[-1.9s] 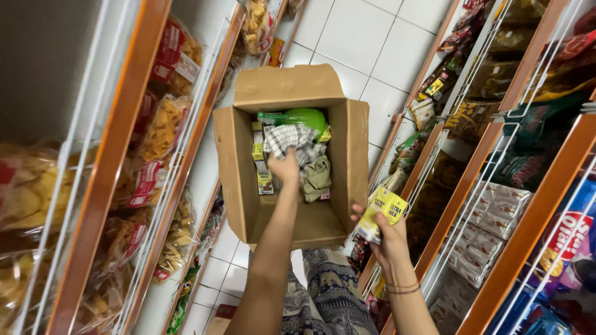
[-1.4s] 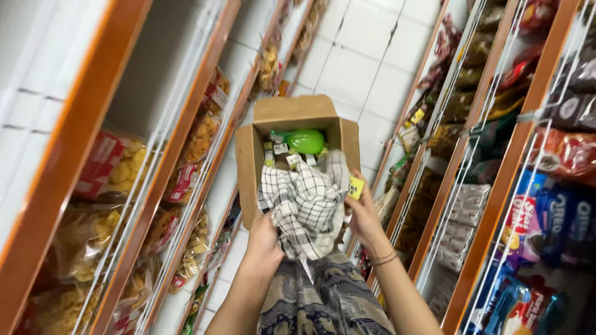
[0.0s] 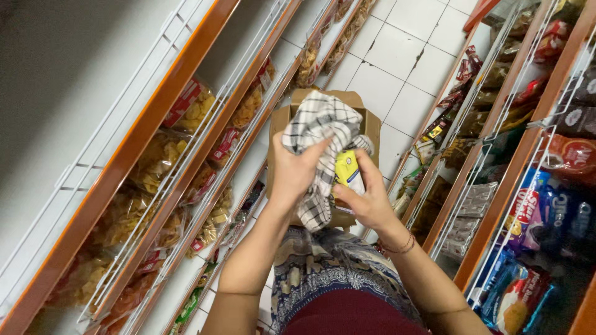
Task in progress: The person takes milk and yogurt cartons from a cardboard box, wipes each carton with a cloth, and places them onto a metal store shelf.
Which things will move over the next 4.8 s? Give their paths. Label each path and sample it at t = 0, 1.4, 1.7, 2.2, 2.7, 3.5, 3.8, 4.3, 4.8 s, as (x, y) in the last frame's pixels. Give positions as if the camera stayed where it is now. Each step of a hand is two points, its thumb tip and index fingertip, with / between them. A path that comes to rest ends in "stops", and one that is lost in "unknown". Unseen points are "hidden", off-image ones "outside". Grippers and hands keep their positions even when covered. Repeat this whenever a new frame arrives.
yellow Ultra Milk carton: (348, 175) (369, 144) (376, 147) (397, 154) (386, 163) (284, 112) (57, 79) outside outside
black and white checked cloth: (319, 144) (325, 164) (323, 162) (316, 171) (308, 149) (309, 185) stops
left hand: (328, 147)/(307, 129) (342, 179)/(324, 161) (346, 173)/(338, 158) (318, 158)/(299, 157) (341, 144)/(322, 128) (258, 176)/(235, 155) outside outside outside
right hand: (334, 186)/(340, 159) (391, 149)/(358, 135) (351, 161)/(370, 126) (369, 152)/(408, 131) (373, 161)/(392, 147) (278, 154)/(287, 70) (41, 155)/outside outside outside

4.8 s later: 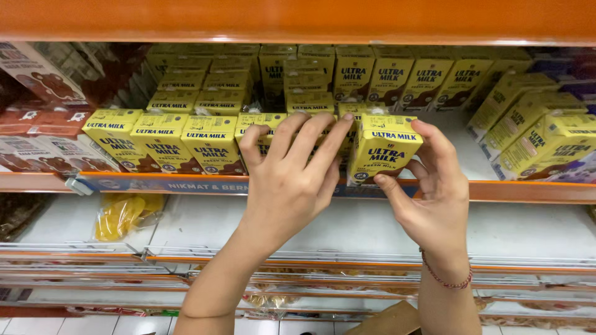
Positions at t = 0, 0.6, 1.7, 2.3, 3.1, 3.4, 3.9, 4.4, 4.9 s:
yellow Ultra Milk carton: (384, 149) (374, 145) (374, 152) (332, 157) stops
left hand: (329, 158)/(344, 118) (326, 163)/(323, 125) (331, 167)/(323, 135) outside/(509, 319) outside outside outside outside outside
right hand: (377, 174)/(414, 124) (372, 168)/(397, 113) (365, 174)/(390, 127) outside/(577, 332) outside outside outside stops

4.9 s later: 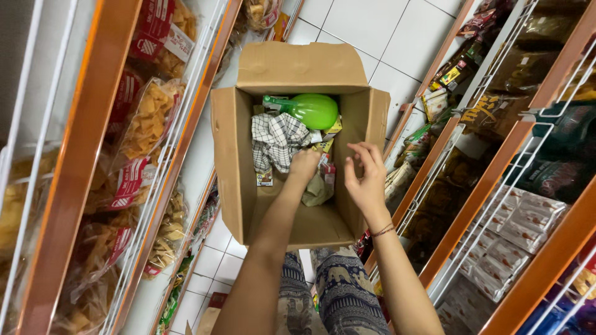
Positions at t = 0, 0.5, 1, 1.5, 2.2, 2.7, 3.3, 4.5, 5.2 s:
yellow Ultra Milk carton: (321, 147) (319, 190) (291, 276) outside hidden hidden hidden hidden hidden
left hand: (315, 157)/(318, 152) (295, 202)/(304, 176) outside unknown
right hand: (350, 158)/(350, 145) (344, 191)/(318, 195) outside/(275, 257) unknown

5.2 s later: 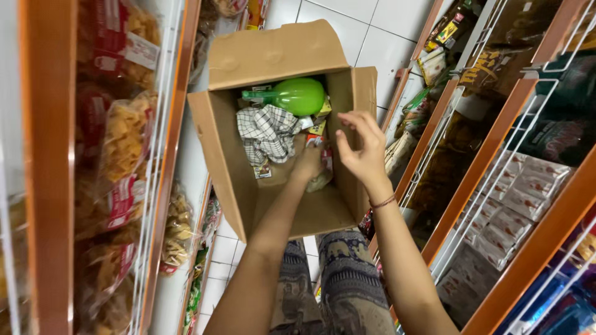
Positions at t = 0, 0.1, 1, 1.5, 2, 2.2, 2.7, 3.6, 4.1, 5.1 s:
pink yogurt drink carton: (327, 158) (329, 158) (310, 170) outside hidden hidden hidden hidden hidden hidden
left hand: (323, 161)/(326, 143) (326, 165)/(328, 148) (299, 187)/(284, 140) outside unknown
right hand: (341, 131)/(340, 115) (341, 132)/(341, 116) (316, 192)/(308, 143) outside unknown

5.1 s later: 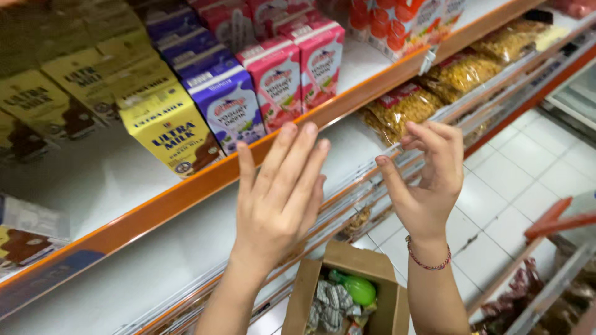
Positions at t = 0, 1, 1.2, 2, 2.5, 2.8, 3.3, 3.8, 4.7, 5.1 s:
olive green cloth: outside outside outside outside (329, 326) (332, 318) (337, 304) (341, 277) (380, 325) outside
orange-red yogurt drink carton: (335, 317) (335, 317) (335, 317) (328, 306) (345, 312) (365, 324) outside (367, 325) (389, 326) (403, 326)
left hand: (312, 174)/(320, 143) (353, 315)/(357, 306) (353, 311)/(353, 308) (355, 310)/(348, 291) (366, 295)/(377, 301) (373, 286)/(374, 295) (348, 308)/(347, 308) (350, 293)/(357, 288) outside outside
right hand: (377, 154)/(409, 126) (376, 309)/(378, 301) (367, 314)/(367, 306) (368, 312)/(368, 301) (378, 304)/(395, 298) (389, 311)/(392, 304) (404, 318)/(404, 310) (398, 319)/(392, 312) outside/(391, 331) outside

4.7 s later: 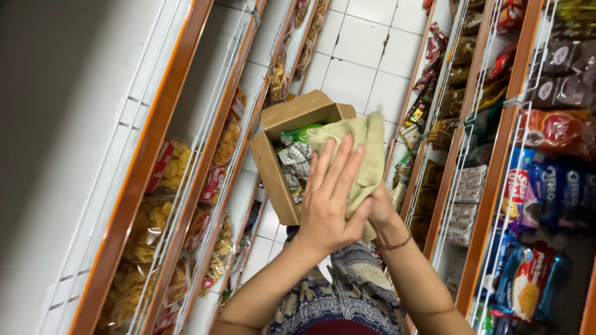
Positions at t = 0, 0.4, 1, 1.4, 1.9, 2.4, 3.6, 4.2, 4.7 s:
olive green cloth: (359, 158) (350, 204) (369, 163) (350, 201) (343, 133) (337, 143) (340, 172) (338, 165) (329, 187)
orange-red yogurt drink carton: (375, 149) (385, 156) (354, 212) (369, 154) (331, 176) (356, 169) (392, 136) (417, 120) (393, 154)
left hand: (368, 199)/(358, 153) (338, 233)/(350, 207) (348, 184)/(356, 167) (340, 225)/(343, 209) (325, 171)/(324, 125) (328, 181)/(330, 153) (335, 191)/(338, 166) (319, 152)/(328, 143) (334, 173)/(317, 167)
right hand: (360, 170)/(345, 146) (418, 147)/(371, 125) (363, 191)/(347, 164) (380, 161)/(359, 155) (348, 159)/(340, 145) (360, 171)/(350, 153) (414, 138)/(385, 113) (379, 136)/(440, 107) (376, 172)/(395, 144)

